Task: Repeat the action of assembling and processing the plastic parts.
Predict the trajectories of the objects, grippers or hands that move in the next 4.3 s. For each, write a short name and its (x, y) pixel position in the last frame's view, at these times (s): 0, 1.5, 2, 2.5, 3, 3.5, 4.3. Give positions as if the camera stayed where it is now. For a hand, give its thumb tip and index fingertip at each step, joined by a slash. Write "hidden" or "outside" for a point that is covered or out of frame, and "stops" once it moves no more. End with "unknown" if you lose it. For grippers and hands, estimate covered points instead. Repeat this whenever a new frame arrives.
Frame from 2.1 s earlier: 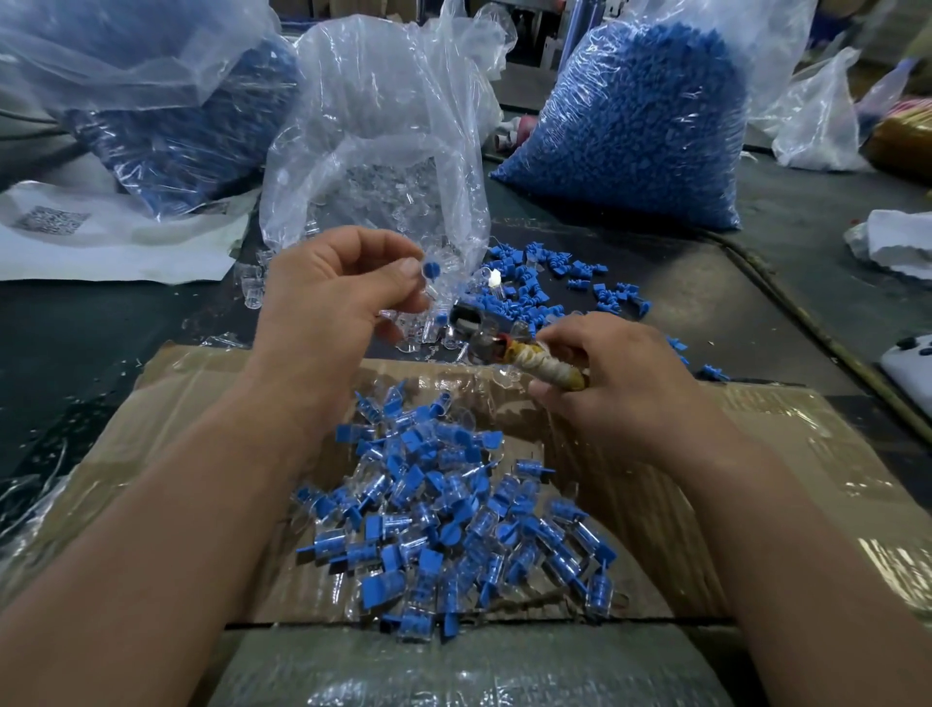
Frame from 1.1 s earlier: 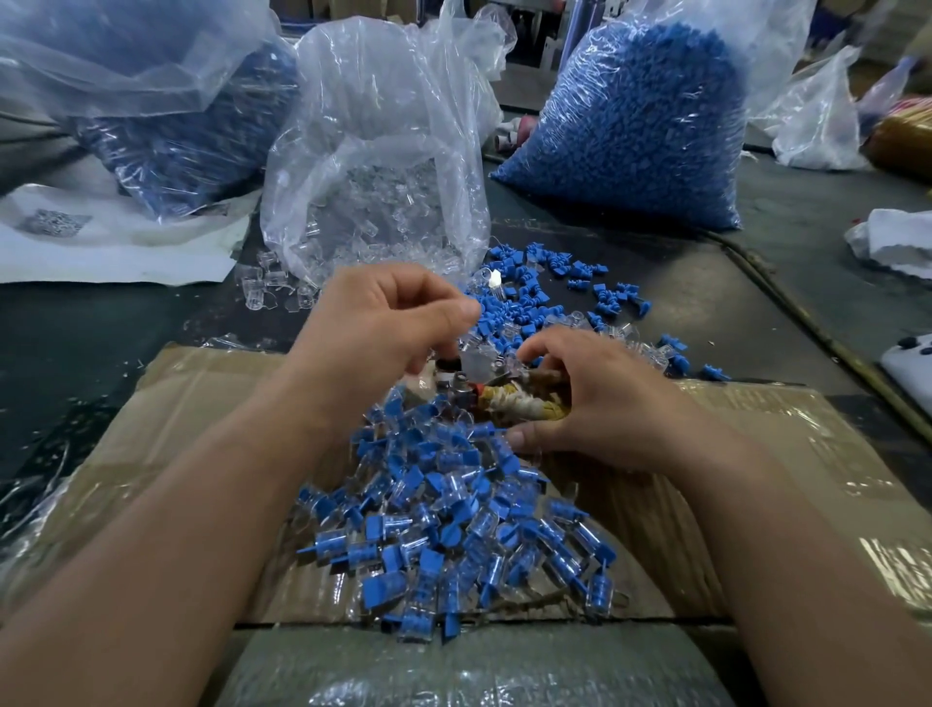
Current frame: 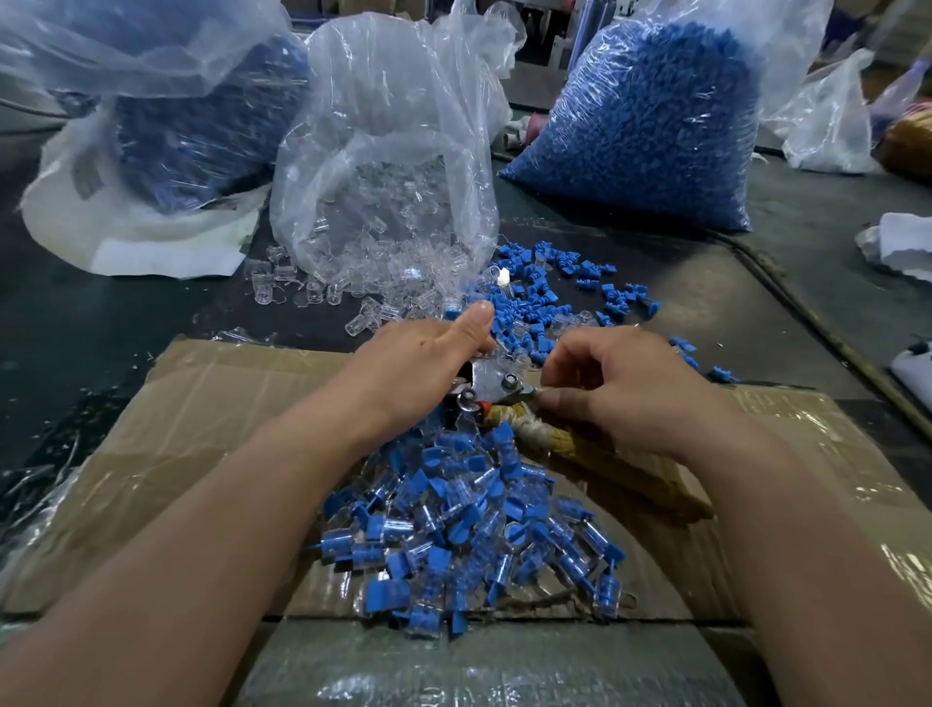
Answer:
clear plastic housing: hidden (445, 287) (476, 298) (502, 321) (495, 318) (507, 312) (502, 327)
left hand: (490, 298)/(506, 346) (440, 293)/(444, 271) (481, 326)/(494, 285) (510, 344)/(511, 307) (503, 321)/(504, 308) (502, 307)/(517, 316) (510, 344)/(506, 330)
right hand: (526, 393)/(541, 389) (550, 334)/(545, 338) (559, 326)/(560, 340) (516, 324)/(525, 343) (487, 323)/(490, 284) (513, 317)/(512, 275) (500, 334)/(507, 277)

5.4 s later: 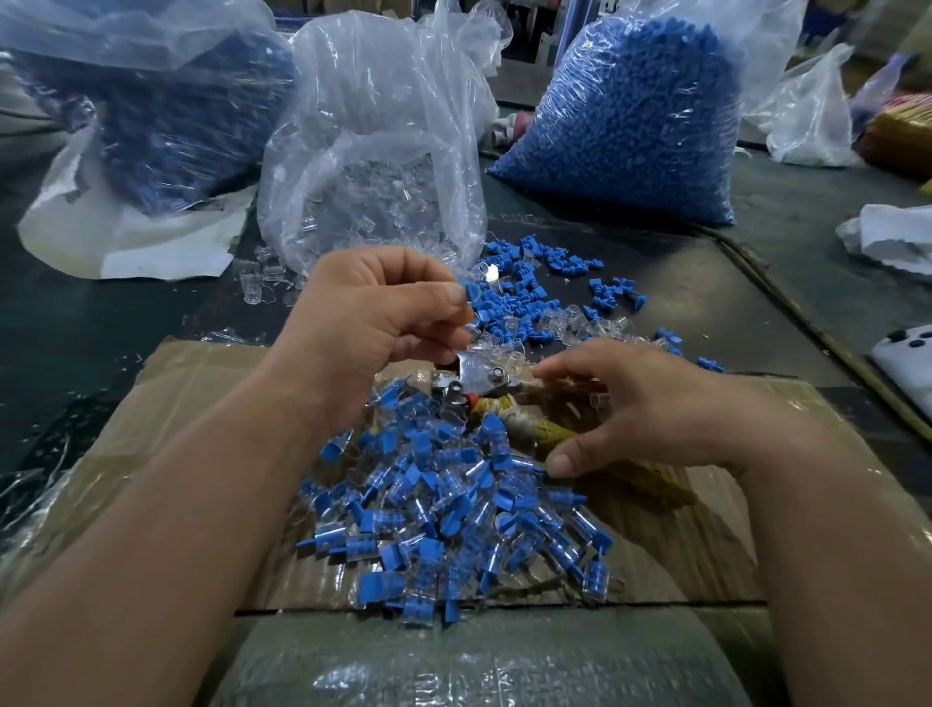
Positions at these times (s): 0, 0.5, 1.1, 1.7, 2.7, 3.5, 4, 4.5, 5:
pliers with taped handles: (530, 427) (525, 385) (574, 318) (551, 332) (539, 362) (509, 400) (525, 415) stops
small blue plastic insert: (469, 294) (475, 299) (465, 281) (470, 281) (448, 299) hidden hidden hidden hidden
clear plastic housing: hidden hidden hidden hidden hidden hidden hidden (433, 294) (452, 300)
left hand: (465, 302)/(459, 299) (468, 309)/(464, 306) (463, 294)/(457, 290) (465, 293)/(467, 286) (465, 275)/(460, 289) (416, 323)/(435, 300) (396, 340)/(425, 338) (433, 290)/(449, 275) (447, 298)/(461, 296)
right hand: (545, 472)/(510, 369) (544, 399)/(534, 392) (552, 329)/(567, 330) (523, 344)/(545, 346) (507, 386)/(528, 364) (480, 414)/(488, 344) (497, 354)/(501, 357) (544, 319)/(537, 301) (540, 339)/(534, 349)

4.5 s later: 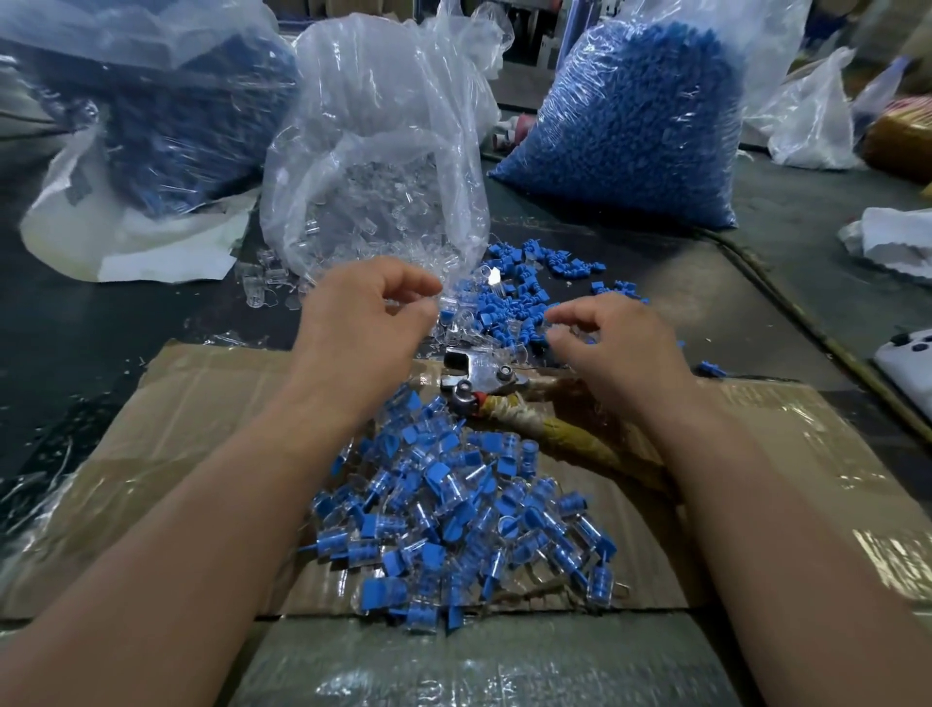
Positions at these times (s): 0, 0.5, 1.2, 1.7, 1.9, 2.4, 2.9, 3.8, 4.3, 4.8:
pliers with taped handles: (530, 421) (530, 421) (530, 421) (530, 421) (530, 421) (530, 421) (530, 421) (530, 421) (530, 421) (521, 382)
clear plastic housing: (435, 297) (455, 303) (471, 313) (481, 325) (488, 326) (492, 332) (494, 338) (495, 341) (465, 297) (452, 285)
small blue plastic insert: hidden hidden (515, 304) (491, 322) (496, 323) (499, 332) (503, 338) (503, 343) (471, 292) (458, 279)
left hand: (435, 293)/(451, 278) (449, 301)/(463, 300) (469, 321)/(472, 311) (493, 338)/(492, 321) (494, 334)/(497, 324) (480, 327)/(495, 325) (457, 337)/(495, 337) (498, 348)/(501, 338) (465, 299)/(465, 292) (451, 288)/(451, 281)
right hand: (546, 322)/(539, 304) (542, 341)/(536, 352) (511, 302)/(513, 290) (486, 325)/(484, 318) (482, 330)/(487, 314) (489, 342)/(493, 298) (490, 347)/(493, 290) (480, 355)/(490, 299) (540, 434)/(525, 367) (534, 391)/(516, 376)

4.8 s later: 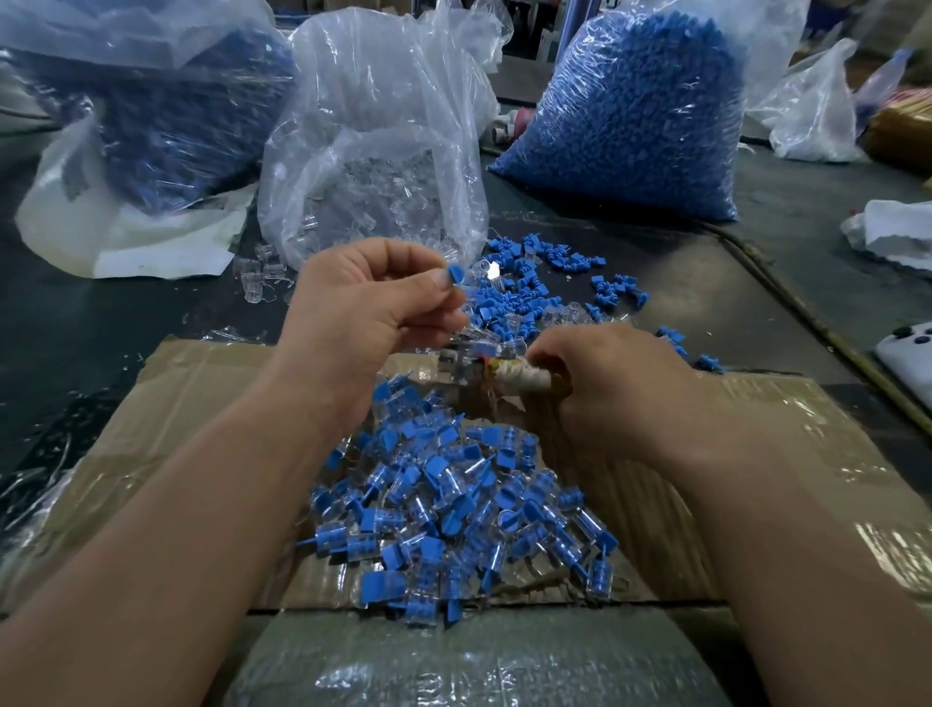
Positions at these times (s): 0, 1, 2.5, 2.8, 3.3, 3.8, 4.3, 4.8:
pliers with taped handles: (520, 376) (549, 329) (529, 370) (530, 382) (517, 394) (547, 414) stops
clear plastic housing: (450, 278) (454, 278) (448, 270) (489, 372) hidden hidden hidden hidden
small blue plastic insert: (456, 273) (459, 274) (454, 270) (485, 378) hidden hidden hidden hidden
left hand: (449, 281)/(449, 274) (452, 283)/(458, 271) (451, 269)/(456, 256) (517, 390)/(503, 368) (415, 288)/(432, 288) (439, 336)/(457, 312) (411, 326)/(436, 308) (437, 311)/(447, 292)
right hand: (533, 385)/(515, 371) (521, 346)/(528, 330) (501, 388)/(509, 363) (488, 409)/(508, 367) (490, 421)/(515, 359) (524, 347)/(549, 356) (534, 326)/(512, 307) (524, 341)/(497, 307)

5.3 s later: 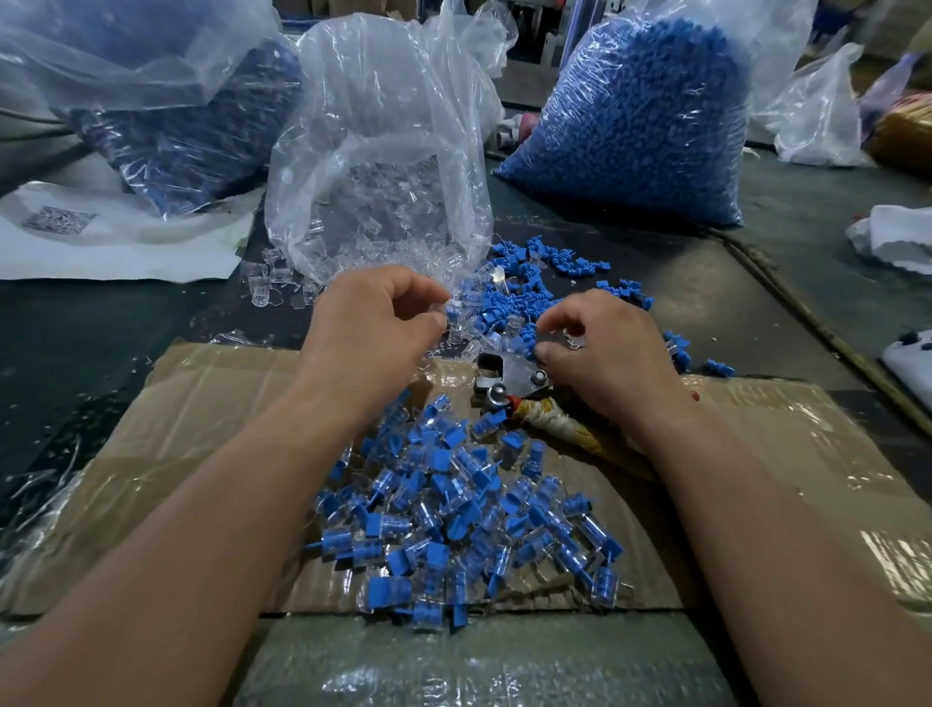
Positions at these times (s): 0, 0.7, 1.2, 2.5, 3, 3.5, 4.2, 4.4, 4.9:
clear plastic housing: (444, 309) (461, 310) (464, 327) (485, 330) (481, 318) (488, 320) (492, 331) (490, 334) (461, 302)
small blue plastic insert: hidden hidden hidden (493, 327) (491, 313) (497, 319) (500, 331) (499, 335) (468, 297)
left hand: (444, 312)/(456, 296) (464, 323)/(473, 299) (479, 350)/(470, 304) (485, 328)/(497, 314) (498, 332)/(496, 312) (488, 334)/(492, 318) (493, 345)/(495, 328) (493, 350)/(494, 337) (458, 309)/(463, 306)
right hand: (532, 331)/(527, 316) (525, 351)/(525, 347) (531, 357)/(530, 344) (477, 339)/(493, 331) (485, 318)/(489, 277) (479, 329)/(486, 276) (487, 334)/(488, 302) (486, 335)/(484, 305) (575, 423)/(560, 374)

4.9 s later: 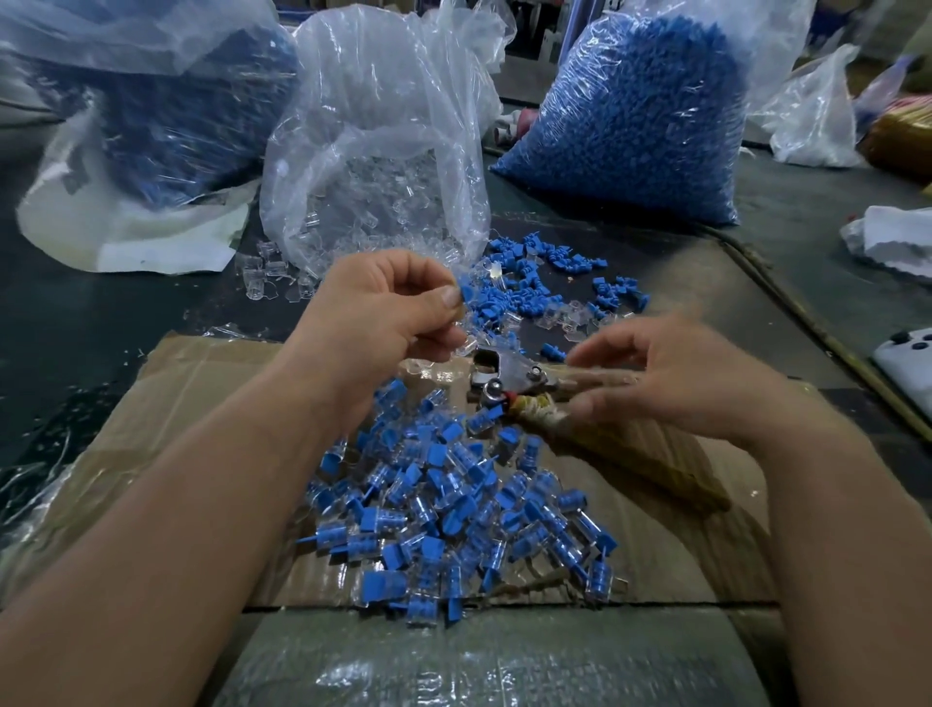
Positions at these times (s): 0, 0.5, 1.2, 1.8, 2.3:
pliers with taped handles: (549, 415) (547, 383) (555, 331) (554, 332) (547, 342)
clear plastic housing: (459, 296) (456, 292) (462, 281) (463, 290) (445, 276)
small blue plastic insert: (466, 292) (462, 289) (469, 277) (469, 285) (451, 272)
left hand: (456, 303)/(461, 300) (453, 298)/(456, 292) (461, 285)/(462, 281) (458, 289)/(466, 284) (440, 278)/(443, 270)
right hand: (572, 418)/(558, 369) (558, 406)/(547, 392) (529, 341)/(544, 335) (526, 338)/(558, 351) (524, 357)/(526, 339)

